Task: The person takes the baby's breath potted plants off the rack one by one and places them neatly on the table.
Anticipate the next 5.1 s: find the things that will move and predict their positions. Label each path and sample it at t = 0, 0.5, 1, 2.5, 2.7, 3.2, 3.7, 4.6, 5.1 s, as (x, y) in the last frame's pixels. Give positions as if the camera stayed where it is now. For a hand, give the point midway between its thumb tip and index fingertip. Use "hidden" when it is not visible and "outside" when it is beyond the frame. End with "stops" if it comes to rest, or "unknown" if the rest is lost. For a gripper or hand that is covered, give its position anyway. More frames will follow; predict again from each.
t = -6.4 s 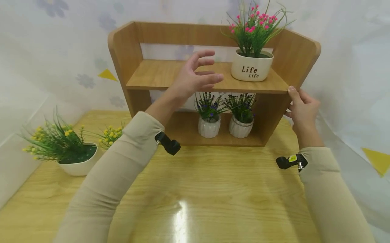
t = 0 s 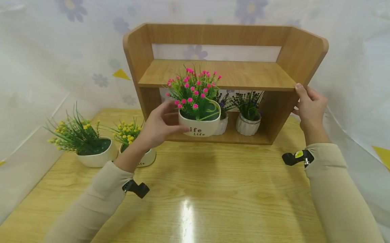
pink flower plant in white oval pot: (197, 110) (186, 123) (180, 134) (181, 144) stops
left hand: (188, 115) (178, 130) (174, 143) (174, 154) (173, 153) (172, 153) (173, 153) (163, 161) (156, 159)

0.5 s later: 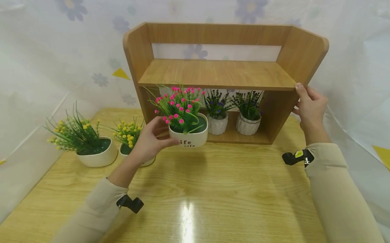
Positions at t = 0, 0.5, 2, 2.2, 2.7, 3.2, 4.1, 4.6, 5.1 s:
pink flower plant in white oval pot: (186, 122) (180, 134) (181, 144) stops
left hand: (178, 130) (174, 143) (174, 153) (173, 153) (172, 153) (173, 152) (163, 161) (156, 159) (150, 140)

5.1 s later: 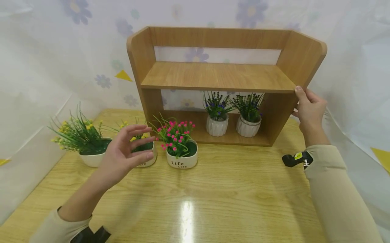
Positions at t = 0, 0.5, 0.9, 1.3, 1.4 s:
left hand: (152, 141) (143, 105) (134, 79) (139, 68) (142, 67)

